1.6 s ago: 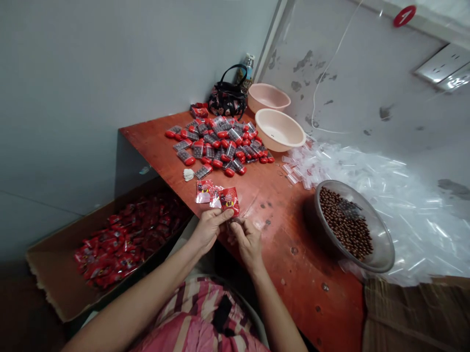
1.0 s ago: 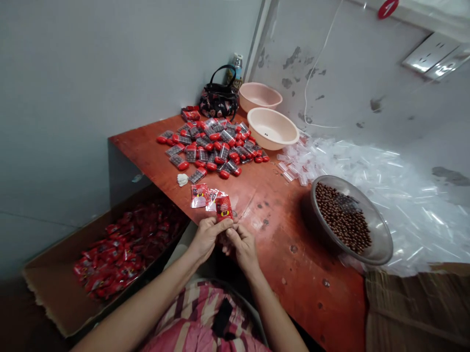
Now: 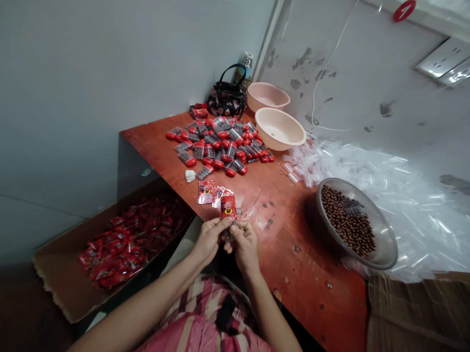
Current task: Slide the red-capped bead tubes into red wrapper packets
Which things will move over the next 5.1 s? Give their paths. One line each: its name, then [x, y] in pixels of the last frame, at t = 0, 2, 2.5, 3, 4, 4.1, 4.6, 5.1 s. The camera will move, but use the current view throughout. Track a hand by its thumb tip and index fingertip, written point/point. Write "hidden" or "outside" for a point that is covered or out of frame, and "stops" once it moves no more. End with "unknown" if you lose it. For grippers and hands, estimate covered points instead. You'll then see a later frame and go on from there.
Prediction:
red wrapper packet: [228, 207] hidden hidden [237, 219] [230, 216] [231, 216] [232, 218] [230, 215]
red-capped bead tube: [228, 228] hidden hidden [246, 240] [234, 232] [237, 231] [238, 234] [234, 232]

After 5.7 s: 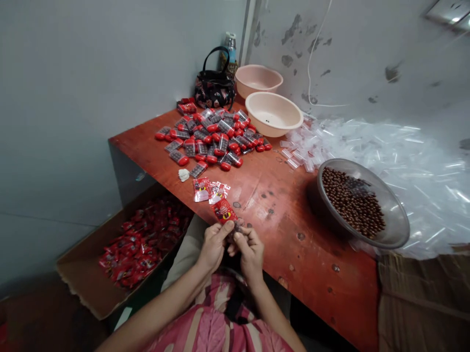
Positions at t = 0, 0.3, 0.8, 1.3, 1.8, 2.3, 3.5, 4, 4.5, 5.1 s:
red wrapper packet: [223, 212] [223, 212] [224, 216] [223, 213] [222, 218] [225, 211] [225, 210] [230, 208] stops
left hand: [233, 222]/[237, 230] [226, 223]/[233, 228] [231, 224]/[238, 222] [230, 223]/[234, 223] [233, 226]/[240, 226] [226, 223]/[229, 232] [226, 221]/[234, 220] [226, 216]/[235, 218] [229, 226]/[235, 224] [221, 229]/[225, 229]

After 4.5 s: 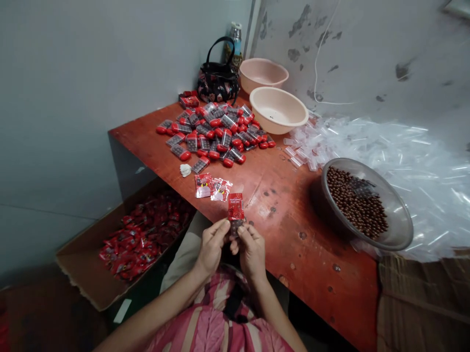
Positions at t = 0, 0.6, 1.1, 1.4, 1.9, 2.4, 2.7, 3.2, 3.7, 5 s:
red wrapper packet: [236, 206] [233, 209] [225, 209] [242, 205] [227, 201] [233, 208] [229, 210] [150, 208] hidden hidden
red-capped bead tube: [235, 226] [232, 227] [230, 222] [235, 220] [227, 217] [234, 218] [233, 220] hidden hidden hidden
red wrapper packet: hidden hidden hidden hidden hidden hidden hidden [200, 186] [203, 182] [204, 198]
left hand: [231, 224]/[237, 222] [223, 226]/[226, 226] [219, 224]/[222, 214] [226, 216]/[228, 211] [227, 211]/[235, 210] [233, 217]/[237, 222] [232, 222]/[233, 230] [167, 214]/[164, 207] [206, 190]/[210, 183] [203, 198]/[207, 203]
right hand: [242, 226]/[238, 234] [238, 230]/[233, 234] [233, 231]/[233, 224] [233, 231]/[234, 222] [236, 228]/[235, 221] [239, 226]/[236, 230] [237, 223]/[238, 229] [208, 215]/[210, 215] [216, 210]/[216, 216] [214, 179]/[214, 179]

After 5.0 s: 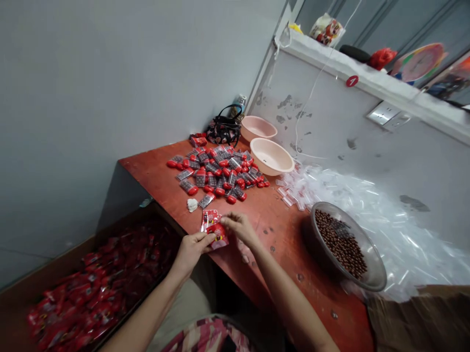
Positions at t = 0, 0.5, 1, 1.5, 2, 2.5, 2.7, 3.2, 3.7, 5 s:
red wrapper packet: [217, 236] [220, 231] [223, 236] [212, 234] [228, 235] [234, 230] [234, 230] [239, 229] [241, 229] [237, 232]
red-capped bead tube: [239, 194] [242, 206] [241, 206] [246, 206] [236, 245] [245, 246] [244, 247] [245, 245] [244, 248] [237, 252]
left hand: [215, 235]/[217, 240] [217, 230]/[217, 232] [224, 231]/[221, 236] [212, 228]/[211, 228] [225, 228]/[223, 229] [241, 237]/[238, 236] [242, 240]/[243, 240] [242, 240]/[246, 235] [243, 243]/[245, 249] [240, 245]/[242, 249]
right hand: [224, 216]/[223, 215] [250, 201]/[248, 200] [252, 205]/[252, 204] [243, 207]/[247, 205] [239, 252]/[241, 241] [243, 253]/[249, 243] [243, 254]/[249, 244] [243, 254]/[251, 246] [245, 251]/[254, 246] [243, 261]/[243, 260]

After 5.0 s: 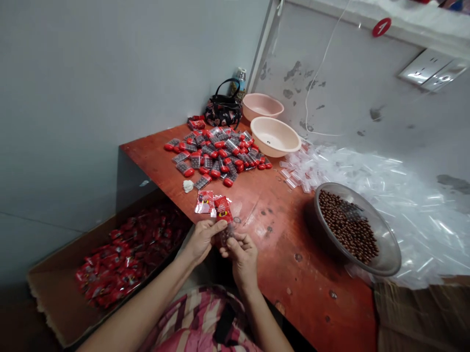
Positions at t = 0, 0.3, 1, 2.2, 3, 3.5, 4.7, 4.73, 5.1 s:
red wrapper packet: [223, 210] [223, 210] [199, 224] hidden hidden hidden hidden hidden hidden
red-capped bead tube: [227, 231] [224, 232] [207, 233] hidden hidden hidden hidden hidden hidden
red wrapper packet: hidden hidden [219, 207] [224, 212] [200, 213] [207, 210] [222, 207] stops
left hand: [227, 223]/[230, 227] [229, 225]/[229, 231] [208, 233]/[214, 241] [223, 214]/[222, 204] [202, 210]/[203, 212] [206, 203]/[205, 203] [227, 215]/[227, 218] stops
right hand: [231, 238]/[233, 238] [232, 238]/[233, 238] [208, 235]/[219, 233] [231, 204]/[236, 199] [232, 179]/[227, 176] [225, 227]/[221, 224] [230, 225]/[232, 221] [230, 224]/[232, 221] [229, 226]/[232, 225]

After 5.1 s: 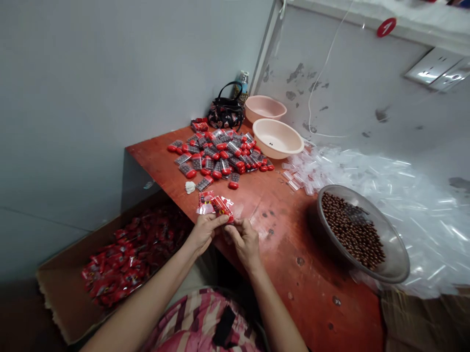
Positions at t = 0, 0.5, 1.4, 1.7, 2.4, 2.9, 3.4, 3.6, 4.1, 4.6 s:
red wrapper packet: [222, 208] [221, 206] [221, 205] [217, 208] [219, 210] [222, 212] [215, 223] [193, 218] hidden hidden
red-capped bead tube: [230, 226] [226, 228] [226, 224] [225, 226] [224, 229] [226, 232] [221, 232] [199, 225] hidden hidden
right hand: [229, 227]/[232, 226] [230, 226]/[231, 223] [233, 234]/[233, 230] [232, 235]/[233, 232] [232, 239]/[232, 237] [233, 238]/[234, 237] [224, 234]/[230, 239] [221, 236]/[227, 236] [246, 229]/[244, 235] [233, 213]/[236, 206]

